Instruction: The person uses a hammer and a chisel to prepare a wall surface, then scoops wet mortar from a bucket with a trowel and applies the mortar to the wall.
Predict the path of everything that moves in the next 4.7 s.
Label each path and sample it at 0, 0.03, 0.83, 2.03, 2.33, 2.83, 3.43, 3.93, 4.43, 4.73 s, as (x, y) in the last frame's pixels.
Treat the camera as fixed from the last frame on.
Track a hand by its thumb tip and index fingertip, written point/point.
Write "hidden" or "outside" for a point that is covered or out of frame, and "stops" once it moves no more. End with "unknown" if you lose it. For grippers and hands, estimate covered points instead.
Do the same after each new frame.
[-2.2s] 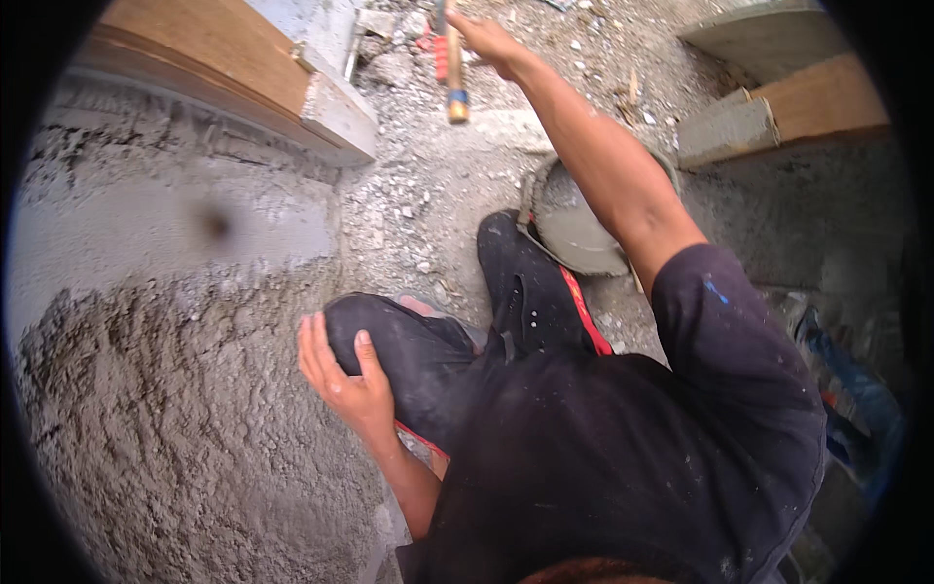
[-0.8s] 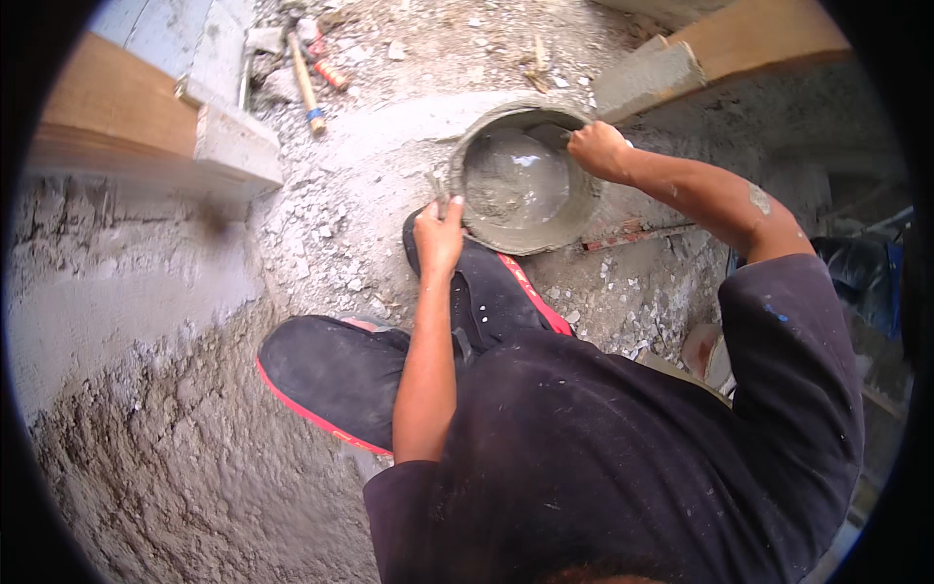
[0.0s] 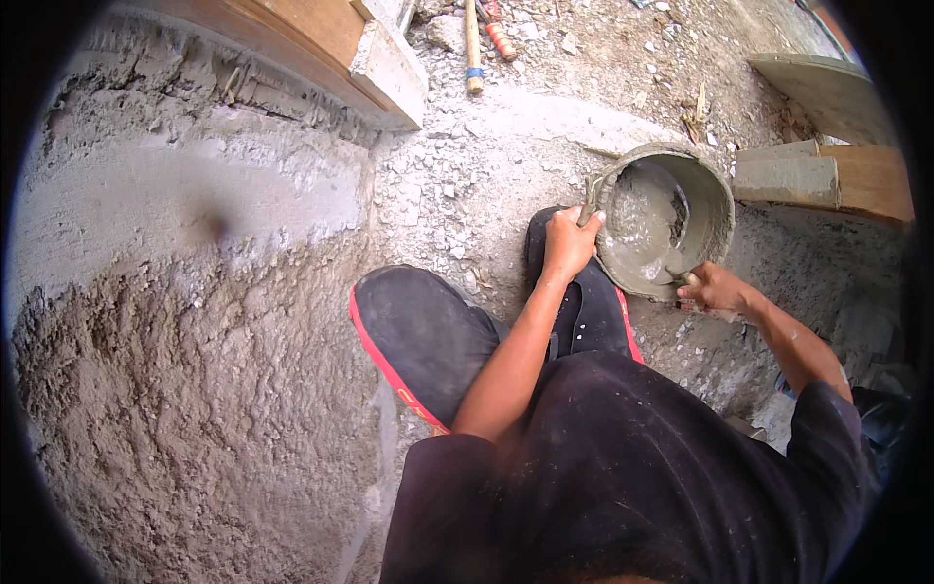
pointed trowel with pale handle: (673, 273) (670, 274) (679, 210) (675, 229) (689, 193) (664, 238) (681, 234) (677, 217) (650, 239) (667, 246)
left hand: (601, 217)/(598, 216) (600, 217)/(598, 216) (586, 209)/(586, 211) (590, 206)/(586, 209) (591, 204)/(589, 208) (593, 206)/(590, 210) (590, 209)/(574, 205) (445, 288)/(413, 256) (464, 309)/(455, 289) (482, 394)/(475, 373)
right hand: (682, 293)/(683, 287) (677, 292)/(679, 291) (717, 244)/(717, 240) (691, 242)/(681, 265) (704, 211)/(722, 229) (688, 262)/(695, 259) (702, 252)/(686, 276) (707, 247)/(709, 248) (657, 295)/(661, 302) (638, 299)/(642, 315)

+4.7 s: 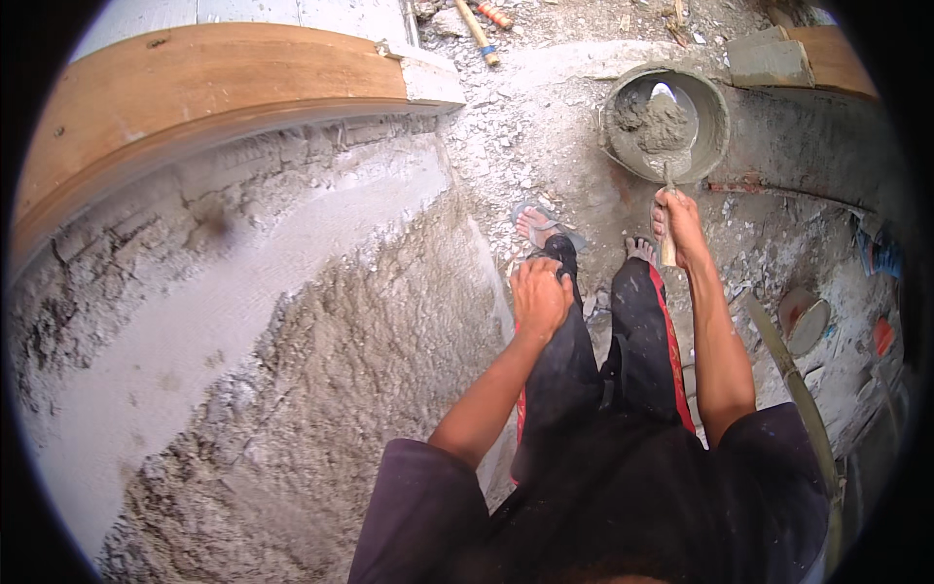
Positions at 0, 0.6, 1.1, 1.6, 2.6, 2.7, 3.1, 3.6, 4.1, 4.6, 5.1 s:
pointed trowel with pale handle: (665, 149) (528, 151) (663, 132) (660, 148) (696, 128) (693, 133) (655, 163) (713, 173) (553, 156) (650, 146) (671, 153)
left hand: (566, 278)/(558, 265) (543, 315)/(537, 300) (551, 313)/(549, 299) (552, 311)/(550, 299) (548, 315)/(545, 305) (548, 316)/(546, 304) (551, 312)/(549, 302) (552, 313)/(550, 304) (542, 316)/(539, 305) (548, 321)/(548, 310) (552, 318)/(551, 305)
right hand: (654, 192)/(661, 202) (494, 199)/(509, 200) (669, 158)/(673, 161) (666, 202)/(669, 204) (711, 173)/(718, 169) (708, 160)/(710, 165) (682, 208)/(685, 203) (688, 222)/(694, 231) (524, 215)/(547, 206) (665, 167)/(670, 168) (673, 208)/(673, 214)

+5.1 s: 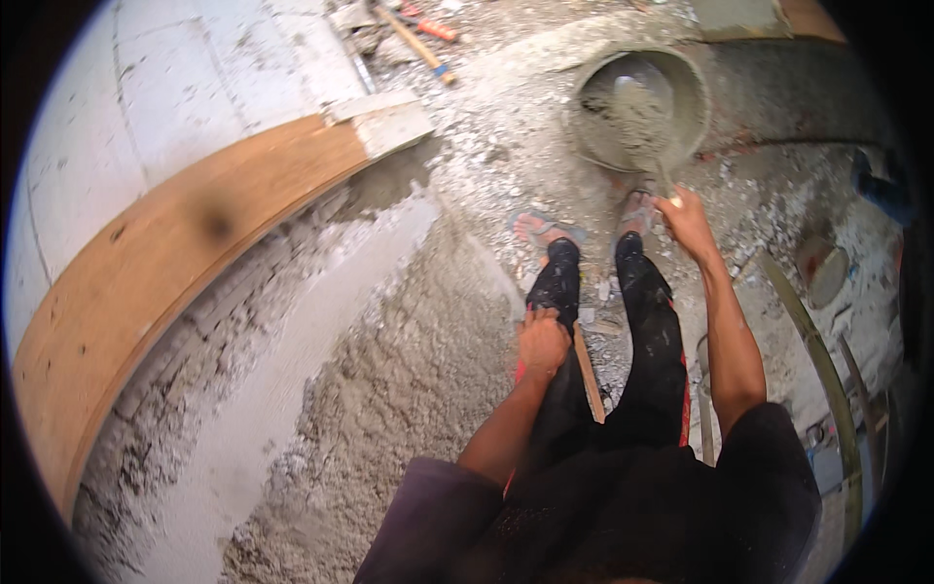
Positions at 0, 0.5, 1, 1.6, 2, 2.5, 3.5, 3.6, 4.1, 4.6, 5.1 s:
pointed trowel with pale handle: (647, 142) (425, 244) (463, 209) (415, 216) (369, 266) (427, 198) (404, 206) (393, 217) (442, 289) (618, 100) (623, 134)
right hand: (657, 202)/(660, 205) (423, 304)/(436, 284) (462, 214)/(471, 219) (423, 246)/(426, 239) (400, 301)/(404, 288) (436, 221)/(439, 223) (417, 236)/(419, 237) (411, 251)/(412, 250) (487, 310)/(490, 292) (652, 127)/(651, 122) (642, 160)/(647, 155)

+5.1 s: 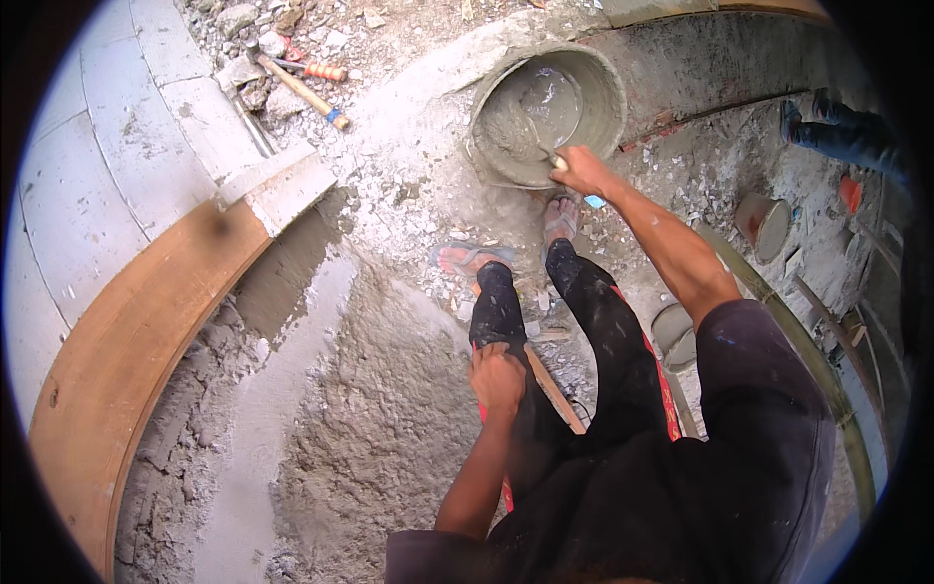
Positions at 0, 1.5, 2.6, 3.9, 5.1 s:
pointed trowel with pale handle: (534, 145) (359, 356) (348, 326) (536, 79) (562, 177)
left hand: (508, 356)/(506, 346) (518, 377)/(492, 360) (512, 376)/(492, 361) (474, 194)/(459, 192) (481, 367)/(446, 359)
right hand: (558, 168)/(563, 161) (392, 364)/(394, 377) (370, 343)/(379, 363) (570, 97)/(571, 95) (601, 237)/(601, 229)

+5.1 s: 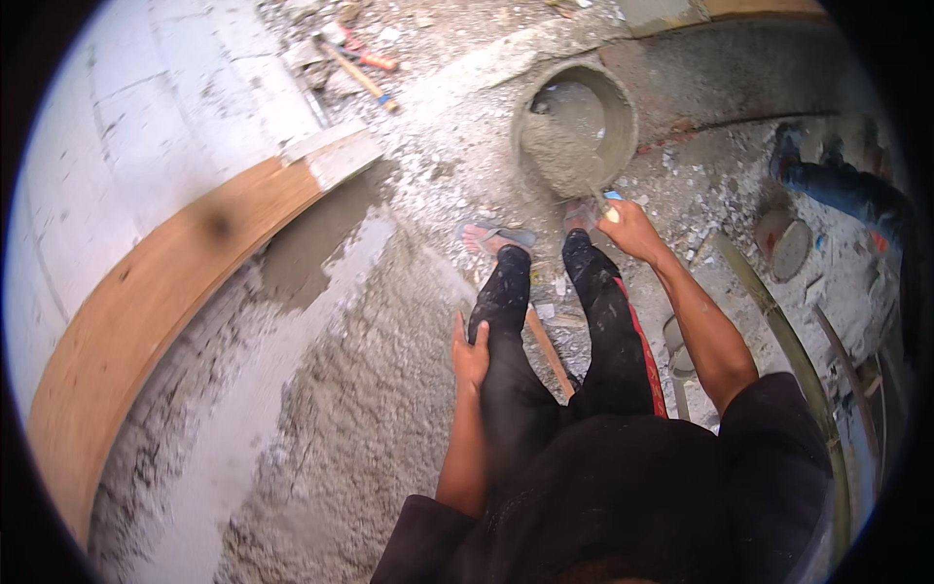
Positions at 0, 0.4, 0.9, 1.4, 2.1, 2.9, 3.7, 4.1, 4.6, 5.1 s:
pointed trowel with pale handle: (572, 166) (611, 191) (419, 239) (329, 296) (288, 296) (337, 242) (349, 230) (365, 281) (390, 295) (584, 84)
left hand: (485, 324)/(456, 314) (489, 399)/(464, 388) (498, 384)/(466, 368) (504, 383)/(475, 367) (506, 380)/(477, 363) (500, 358)/(465, 347) (505, 359)/(471, 349) (507, 353)/(473, 346) (502, 348)/(484, 341) (536, 168)/(520, 170)
right hand: (600, 222)/(603, 216) (537, 258)/(553, 253) (412, 303)/(425, 290) (361, 329)/(368, 301) (297, 305)/(305, 318) (365, 259)/(371, 246) (371, 251)/(378, 238) (373, 285)/(371, 286) (407, 324)/(417, 313) (611, 115)/(612, 108)

